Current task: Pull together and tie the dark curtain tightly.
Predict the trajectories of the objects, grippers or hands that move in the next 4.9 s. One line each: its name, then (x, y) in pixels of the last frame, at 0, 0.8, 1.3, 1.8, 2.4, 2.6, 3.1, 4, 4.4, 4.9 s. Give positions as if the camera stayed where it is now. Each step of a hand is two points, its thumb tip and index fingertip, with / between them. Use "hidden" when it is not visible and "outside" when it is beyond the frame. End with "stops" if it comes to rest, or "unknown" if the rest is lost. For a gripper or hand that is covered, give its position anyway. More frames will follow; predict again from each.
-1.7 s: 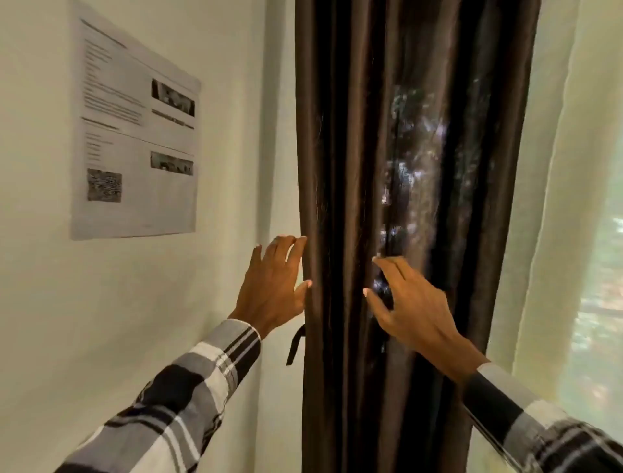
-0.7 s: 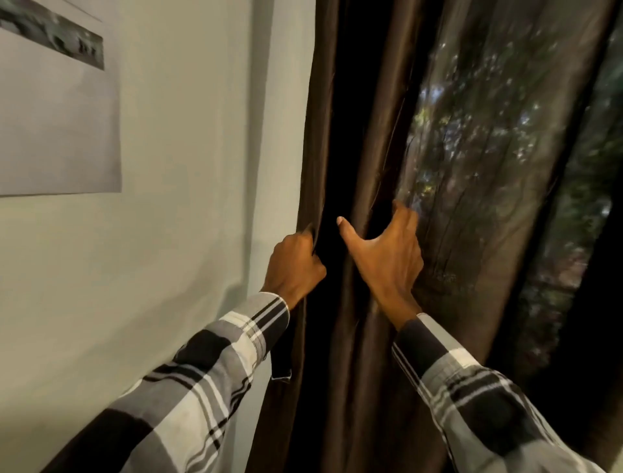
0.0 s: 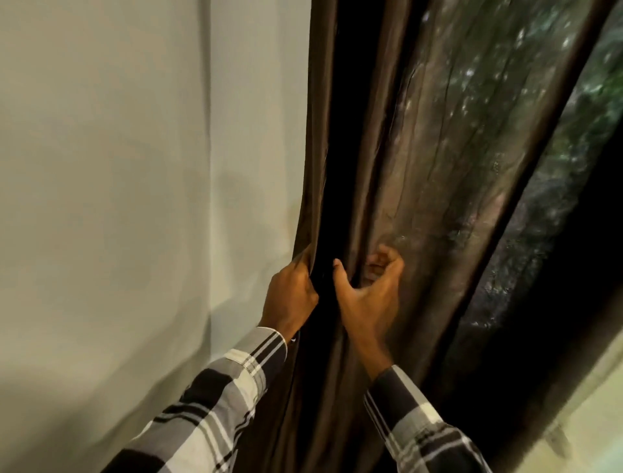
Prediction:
dark brown curtain: (428, 219) (438, 247) (432, 254) (431, 259) (434, 274) (433, 276) (435, 260) (434, 272) (436, 265) (429, 274)
left hand: (337, 269)/(322, 251) (344, 331)/(354, 331) (342, 323)/(336, 340) (351, 344)/(350, 343) (388, 362)/(385, 368) (376, 358)/(372, 372) (374, 362)/(370, 351) (403, 375)/(388, 381) (387, 364)/(385, 373) (394, 366)/(391, 377)
right hand: (341, 262)/(373, 250) (353, 338)/(352, 332) (442, 321)/(486, 309) (396, 319)/(400, 329) (369, 380)/(364, 364) (364, 410)/(356, 404) (431, 300)/(438, 285) (365, 385)/(361, 382) (465, 387)/(505, 358) (415, 348)/(425, 345)

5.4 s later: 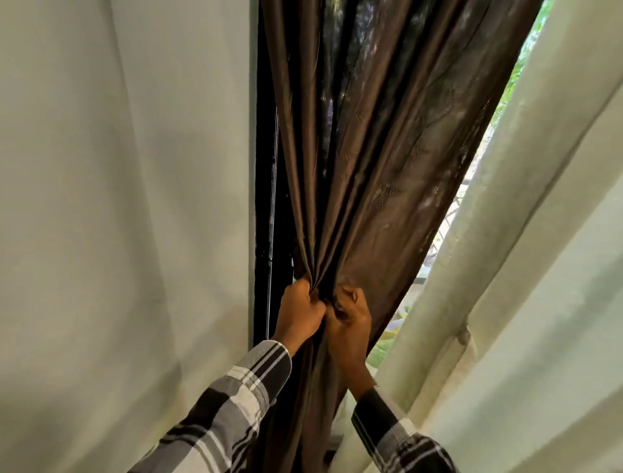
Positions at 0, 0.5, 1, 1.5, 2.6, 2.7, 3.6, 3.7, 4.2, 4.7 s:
dark brown curtain: (350, 210) (346, 211) (332, 216) (325, 218) (306, 209) (306, 206) (321, 203) (319, 202) (319, 203) (323, 207)
dark tieback strap: hidden hidden hidden hidden (245, 267) (245, 256) (261, 257) (259, 257) (262, 284) (276, 276)
left hand: (316, 294)/(322, 293) (321, 286)/(316, 306) (312, 292)/(311, 307) (299, 305)/(300, 305) (292, 297)/(273, 268) (294, 297)/(273, 259) (302, 297)/(287, 264) (302, 298)/(285, 263) (301, 301)/(281, 311) (305, 300)/(286, 295)
right hand: (327, 303)/(325, 293) (351, 305)/(363, 285) (336, 289)/(340, 297) (318, 330)/(320, 310) (311, 273)/(301, 264) (309, 271)/(300, 262) (325, 275)/(320, 262) (323, 272)/(316, 262) (326, 269)/(320, 259) (342, 269)/(336, 271)

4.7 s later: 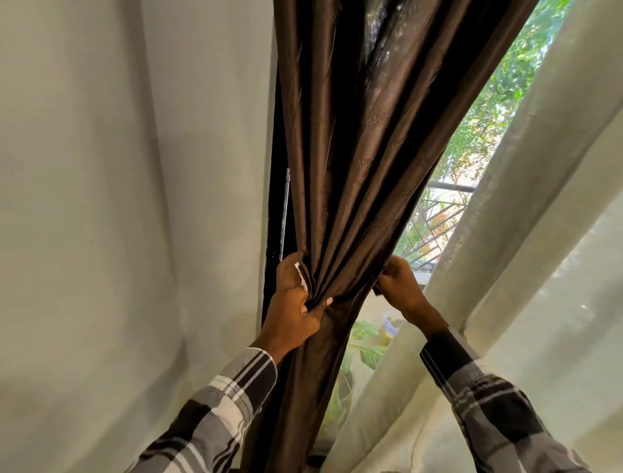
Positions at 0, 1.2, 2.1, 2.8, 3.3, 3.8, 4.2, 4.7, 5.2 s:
dark brown curtain: (352, 210) (320, 201) (312, 206) (324, 216) (333, 216) (330, 212) (347, 216) (342, 210) (347, 214)
dark tieback strap: (304, 275) (295, 268) (289, 284) (307, 279) (321, 287) (317, 281) (328, 286) (327, 277) (337, 282)
left hand: (332, 300)/(313, 295) (307, 292)/(308, 267) (300, 288)/(291, 288) (311, 285)/(308, 298) (311, 282)/(316, 294) (289, 278)/(299, 270) (314, 285)/(317, 285) (329, 283)/(321, 282) (323, 288)/(324, 263)
right hand: (368, 271)/(363, 273) (302, 265)/(305, 259) (291, 290)/(294, 272) (312, 289)/(311, 284) (327, 303)/(327, 287) (350, 283)/(348, 267) (335, 277)/(337, 265) (339, 280)/(328, 273) (346, 285)/(331, 272)

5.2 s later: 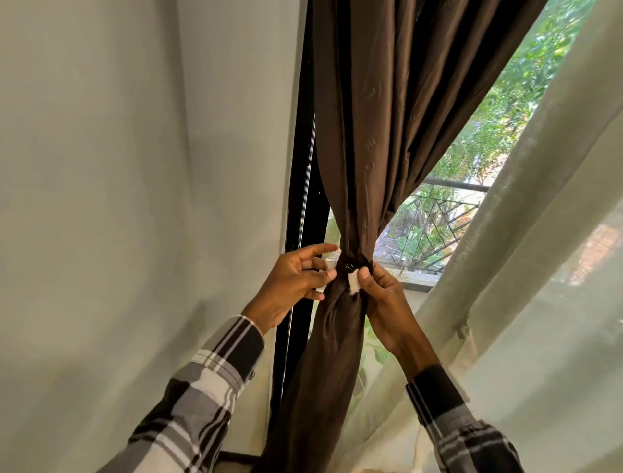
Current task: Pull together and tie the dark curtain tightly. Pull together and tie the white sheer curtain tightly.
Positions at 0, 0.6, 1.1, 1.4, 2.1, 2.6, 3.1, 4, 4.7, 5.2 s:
dark brown curtain: (362, 200) (357, 195) (359, 196) (352, 185) (354, 202) (354, 205) (342, 198) (324, 210) stops
dark tieback strap: (350, 265) (353, 260) (342, 260) (345, 256) (351, 265) (348, 266) (339, 261) (312, 242) stops
white sheer curtain: (540, 278) (540, 278) (540, 278) (540, 278) (540, 278) (540, 278) (540, 278) (540, 278) (540, 278) outside
left hand: (337, 270)/(339, 246) (348, 269)/(339, 267) (337, 261)/(331, 264) (344, 264)/(335, 261) (347, 279)/(346, 271) (338, 274)/(339, 265) (324, 265)/(323, 261) (315, 255)/(296, 225) (474, 321)/(467, 300) (510, 249)/(492, 249)
right hand: (359, 268)/(346, 257) (354, 270)/(366, 270) (350, 269)/(348, 269) (355, 263)/(354, 255) (350, 272)/(361, 264) (344, 271)/(350, 256) (333, 268)/(334, 259) (354, 270)/(360, 264) (541, 348)/(541, 341) (523, 284)/(559, 266)

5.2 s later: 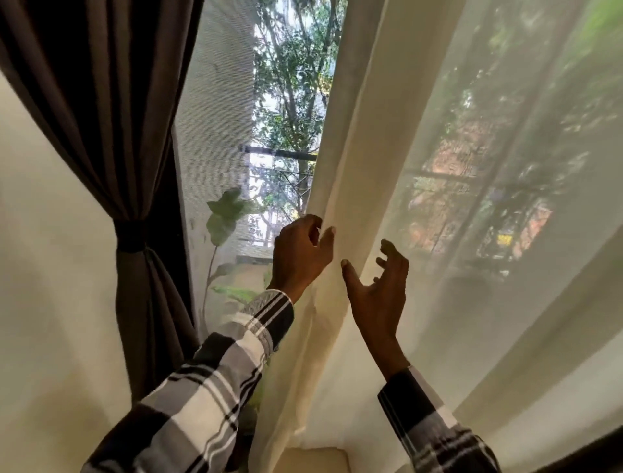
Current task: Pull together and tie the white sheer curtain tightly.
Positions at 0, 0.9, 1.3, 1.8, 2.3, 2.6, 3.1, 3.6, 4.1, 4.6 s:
white sheer curtain: (438, 215) (486, 256) (498, 248) (504, 251) (531, 279) (530, 289) (523, 298) (533, 289) (519, 289) (545, 299)
left hand: (336, 227)/(325, 228) (380, 320)/(350, 304) (342, 312)/(333, 314) (349, 317)/(324, 287) (383, 317)/(361, 289) (413, 311)/(397, 314) (386, 308)/(367, 318) (382, 311)/(381, 323) (391, 321)/(376, 324) (418, 314)/(398, 319)
right hand: (346, 262)/(381, 241) (341, 346)/(339, 347) (422, 280)/(455, 261) (385, 294)/(399, 313) (380, 328)/(389, 346) (380, 332)/(378, 335) (508, 302)/(550, 297) (455, 292)/(462, 294) (407, 324)/(410, 309) (393, 336)/(396, 316)

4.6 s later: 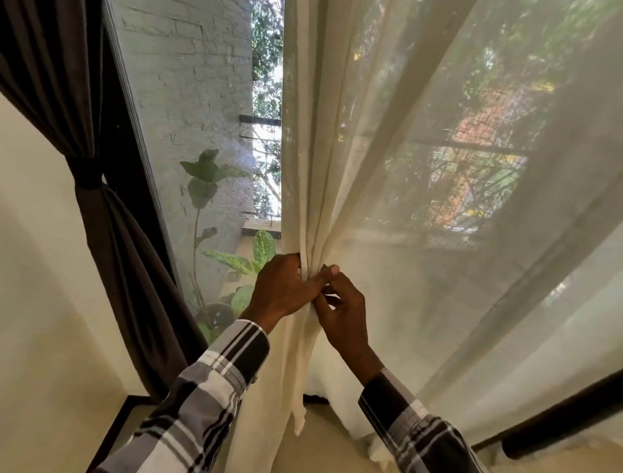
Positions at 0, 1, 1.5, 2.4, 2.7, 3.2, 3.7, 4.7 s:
white sheer curtain: (365, 215) (359, 212) (354, 218) (362, 216) (331, 216) (336, 217) (339, 220) (330, 220)
white tieback strap: (300, 375) (300, 375) (300, 375) (300, 375) (310, 362) (326, 342) (340, 323) (367, 298)
left hand: (334, 264)/(319, 270) (314, 270)/(303, 276) (337, 272)/(318, 274) (326, 272)/(313, 281) (323, 268)/(312, 274) (343, 270)/(330, 268) (328, 269)/(316, 269) (320, 275)/(311, 269)
right hand: (313, 288)/(316, 268) (343, 273)/(350, 284) (313, 300)/(310, 277) (364, 255)/(375, 260) (329, 278)/(329, 267) (332, 291)/(326, 289) (337, 319)/(330, 302) (382, 277)/(375, 273)

